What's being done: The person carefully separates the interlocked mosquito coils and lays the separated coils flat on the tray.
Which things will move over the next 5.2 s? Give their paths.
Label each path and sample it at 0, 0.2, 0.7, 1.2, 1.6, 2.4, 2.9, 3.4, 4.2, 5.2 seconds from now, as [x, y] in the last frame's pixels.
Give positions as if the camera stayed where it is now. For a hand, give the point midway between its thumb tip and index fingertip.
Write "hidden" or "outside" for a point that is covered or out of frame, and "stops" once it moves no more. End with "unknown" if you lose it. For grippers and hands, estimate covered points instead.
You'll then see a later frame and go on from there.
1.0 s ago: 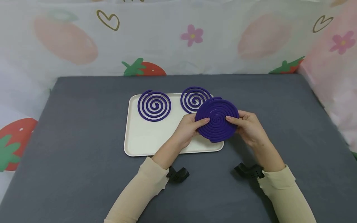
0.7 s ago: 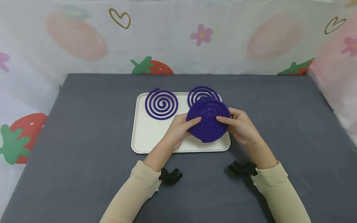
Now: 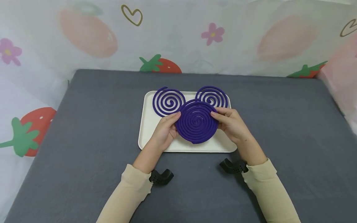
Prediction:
interlocked pair of purple mosquito coils: [197, 121] [197, 123] [198, 124] [197, 123] [196, 120] [198, 117] [198, 114] [198, 114] [197, 119] [198, 117]

